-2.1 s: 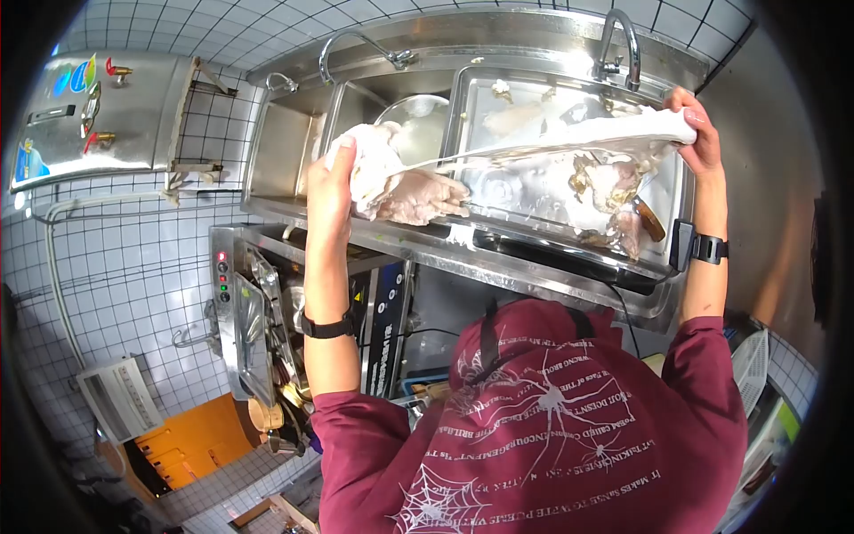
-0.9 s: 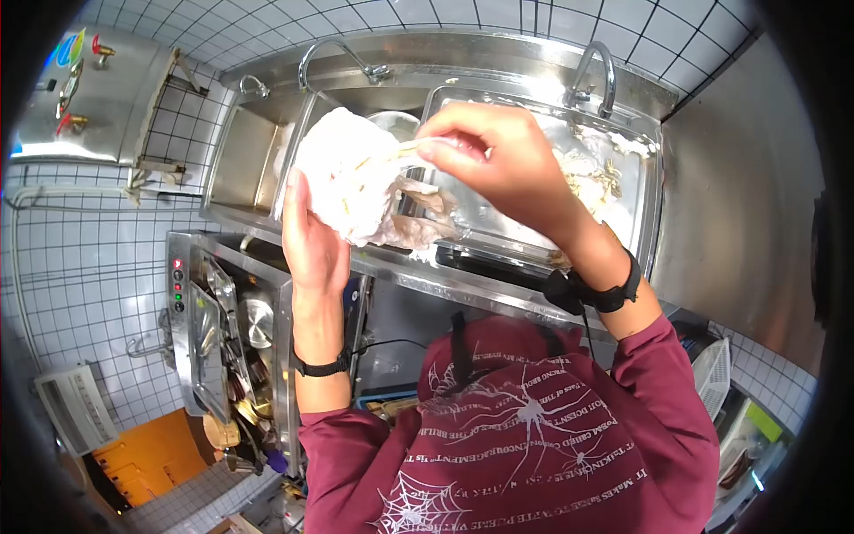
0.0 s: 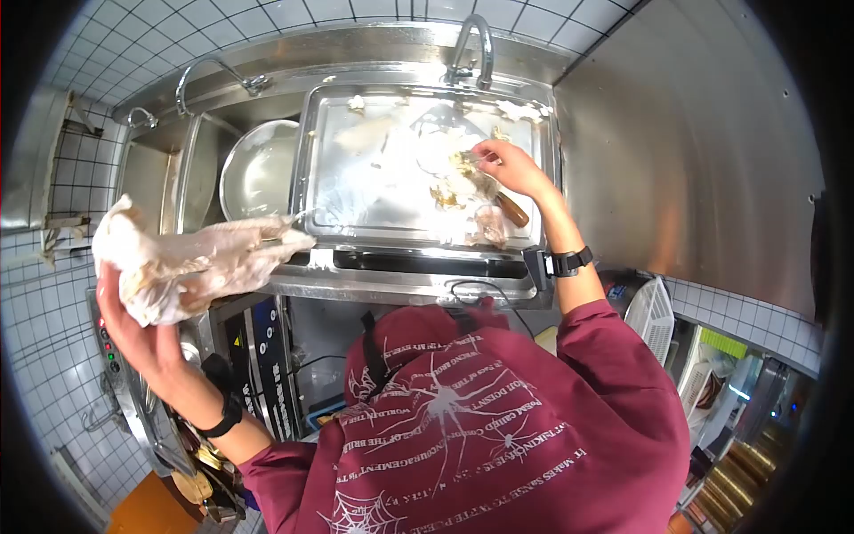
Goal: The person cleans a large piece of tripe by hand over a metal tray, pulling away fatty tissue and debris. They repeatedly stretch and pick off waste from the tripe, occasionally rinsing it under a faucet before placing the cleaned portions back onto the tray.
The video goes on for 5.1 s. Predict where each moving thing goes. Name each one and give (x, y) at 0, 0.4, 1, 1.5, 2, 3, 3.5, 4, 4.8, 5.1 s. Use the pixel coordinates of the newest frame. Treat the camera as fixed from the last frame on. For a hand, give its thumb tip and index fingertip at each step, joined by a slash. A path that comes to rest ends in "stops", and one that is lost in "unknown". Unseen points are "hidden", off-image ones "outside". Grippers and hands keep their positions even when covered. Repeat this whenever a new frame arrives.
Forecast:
large pale piece of tripe: (180, 264) (183, 284) (205, 286) (201, 281) (245, 267) (310, 275) (317, 273) (301, 273) (294, 273) (295, 276)
left hand: (105, 269)/(116, 236) (118, 279)/(130, 250) (128, 293)/(137, 266) (141, 301)/(152, 264) (191, 297)/(201, 266) (292, 293)/(292, 272) (284, 288)/(281, 265) (288, 303)/(279, 278) (278, 290)/(281, 275) (269, 282)/(272, 269)
right hand: (478, 164)/(473, 151) (443, 183)/(440, 152) (509, 200)/(504, 187) (399, 250)/(381, 213) (294, 246)/(288, 239) (302, 276)/(285, 259) (360, 284)/(357, 281) (301, 296)/(303, 282) (295, 280)/(298, 259) (305, 277)/(307, 261)

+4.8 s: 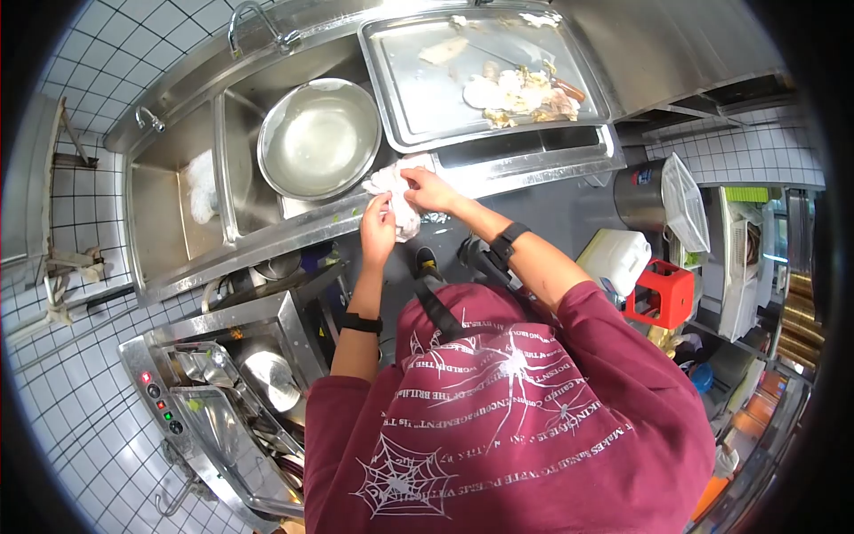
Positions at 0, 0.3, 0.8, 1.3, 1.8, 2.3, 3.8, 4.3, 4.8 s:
large pale piece of tripe: (395, 198) (397, 200) (399, 196) (417, 167) (417, 167) (417, 167) (399, 189) (395, 198) (397, 200)
pile of fat scraps and debris: (519, 95) (519, 95) (519, 95) (516, 95) (511, 96) (501, 80) (483, 90) (483, 90) (488, 77)
left hand: (389, 213)/(388, 195) (375, 209)/(375, 193) (385, 208)/(385, 192) (486, 94)/(472, 79) (511, 68)/(491, 85) (489, 69)/(494, 74) (405, 184)/(406, 174) (394, 231)/(377, 237) (469, 123)/(457, 120)
right hand: (407, 196)/(400, 175) (417, 189)/(411, 174) (497, 163)/(489, 159) (568, 104)/(567, 95) (519, 85)/(516, 77) (512, 81)/(504, 71) (419, 144)/(415, 138) (432, 176)/(420, 173) (517, 91)/(511, 61)

